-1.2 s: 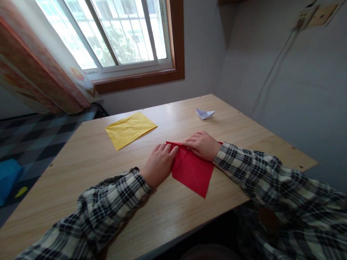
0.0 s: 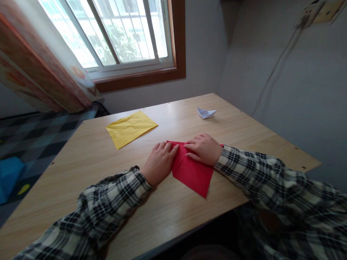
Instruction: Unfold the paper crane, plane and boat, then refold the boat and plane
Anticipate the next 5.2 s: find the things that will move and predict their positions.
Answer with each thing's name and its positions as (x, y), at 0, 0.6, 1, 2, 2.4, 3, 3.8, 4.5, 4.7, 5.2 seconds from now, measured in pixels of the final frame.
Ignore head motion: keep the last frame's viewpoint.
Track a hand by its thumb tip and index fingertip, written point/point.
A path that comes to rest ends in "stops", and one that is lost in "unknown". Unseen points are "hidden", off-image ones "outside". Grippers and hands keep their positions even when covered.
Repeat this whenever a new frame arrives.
red folded paper: (194, 167) (194, 167) (194, 167) (194, 166) (194, 166) (194, 165) (184, 157) (184, 156) (184, 156) (186, 167)
left hand: (174, 156)/(179, 147) (174, 156)/(180, 148) (174, 157)/(181, 149) (174, 156)/(182, 147) (175, 156)/(182, 148) (174, 156)/(181, 148) (166, 150)/(169, 147) (167, 150)/(169, 147) (168, 149)/(169, 147) (175, 153)/(181, 146)
right hand: (187, 154)/(185, 148) (186, 154)/(185, 149) (187, 155)/(185, 149) (184, 156)/(182, 145) (185, 152)/(186, 144) (185, 153)/(188, 146) (190, 147)/(197, 142) (199, 140)/(206, 144) (198, 138)/(204, 136) (186, 154)/(185, 143)

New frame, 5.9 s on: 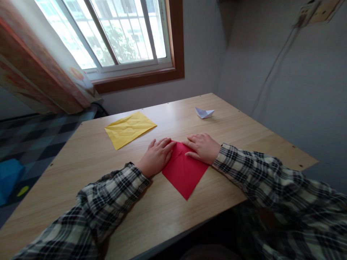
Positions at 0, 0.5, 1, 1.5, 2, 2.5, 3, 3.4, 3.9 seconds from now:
red folded paper: (185, 167) (185, 163) (185, 160) (185, 156) (184, 149) (184, 142) (183, 138) stops
left hand: (172, 152)/(177, 144) (172, 150)/(173, 143) (170, 149)/(170, 144) (169, 149)/(168, 144) (169, 148)/(166, 147) (171, 148)/(170, 148) (177, 156)/(178, 147) stops
right hand: (185, 154)/(183, 143) (185, 153)/(184, 142) (186, 152)/(187, 143) (183, 167)/(175, 165) (183, 160)/(185, 160) (185, 153)/(190, 153) (185, 155)/(188, 145) (187, 151)/(191, 145) (187, 152)/(186, 148)

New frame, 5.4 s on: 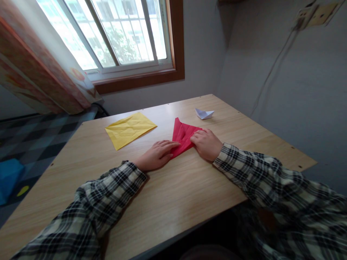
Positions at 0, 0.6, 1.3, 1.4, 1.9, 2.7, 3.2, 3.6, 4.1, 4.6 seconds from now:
left hand: (173, 154)/(181, 146) (175, 158)/(183, 149) (175, 161)/(181, 155) (176, 161)/(182, 156) (179, 160)/(186, 152) (180, 161)/(189, 154) stops
right hand: (194, 143)/(191, 144) (192, 143)/(191, 143) (191, 141)/(187, 141) (190, 141)/(187, 140) (188, 142)/(187, 139) (189, 141)/(190, 136) (191, 139)/(193, 137) (192, 138)/(194, 136) (193, 136)/(195, 134) (199, 130)/(197, 127)

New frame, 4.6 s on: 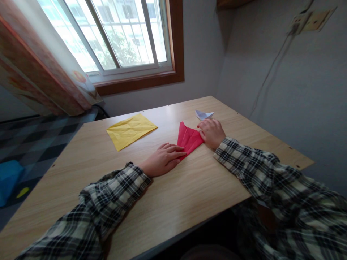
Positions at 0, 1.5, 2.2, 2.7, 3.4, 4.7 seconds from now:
red folded paper: (189, 139) (176, 133) (176, 134) (178, 134) (179, 135) (180, 137)
left hand: (180, 160)/(189, 156) (176, 152)/(180, 145) (177, 154)/(180, 145) (177, 155)/(181, 145) (178, 155)/(182, 145) (177, 159)/(184, 149)
right hand: (199, 130)/(198, 128) (184, 158)/(177, 151) (184, 156)/(177, 147) (185, 150)/(183, 142) (188, 145)/(187, 139) (196, 134)/(196, 130)

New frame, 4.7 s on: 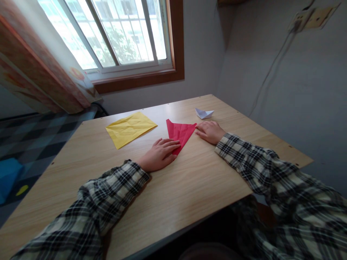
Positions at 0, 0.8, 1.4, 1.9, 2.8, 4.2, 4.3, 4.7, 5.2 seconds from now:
red folded paper: (179, 134) (185, 136) (189, 136) (190, 136) (193, 135) (195, 144) stops
left hand: (176, 156)/(183, 147) (172, 154)/(184, 149) (173, 151)/(181, 146) (172, 150)/(178, 149) (175, 147)/(174, 146) (175, 149)/(171, 153) (175, 149)/(171, 153) (175, 150)/(175, 149) (175, 150)/(184, 148)
right hand: (195, 132)/(195, 128) (191, 137)/(187, 129) (189, 149)/(183, 145) (188, 145)/(185, 145) (188, 144)/(190, 143) (186, 142)/(196, 142) (187, 142)/(197, 142) (188, 143)/(197, 142) (190, 142)/(196, 142)

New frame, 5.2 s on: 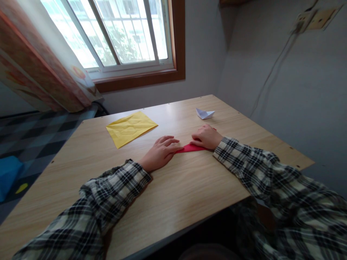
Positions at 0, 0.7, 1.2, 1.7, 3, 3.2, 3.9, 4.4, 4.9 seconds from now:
red folded paper: (196, 146) (201, 144) (196, 137) (186, 134) stops
left hand: (176, 151)/(185, 149) (179, 157)/(188, 154) (180, 158)/(182, 155) (178, 157)/(179, 152) stops
right hand: (191, 143)/(197, 142) (196, 137)/(202, 137) (202, 124)/(202, 124) (182, 154)/(175, 144) (183, 157)/(180, 140) (183, 155)/(181, 139) (185, 149)/(184, 135) (187, 143)/(188, 131) (187, 146)/(180, 145)

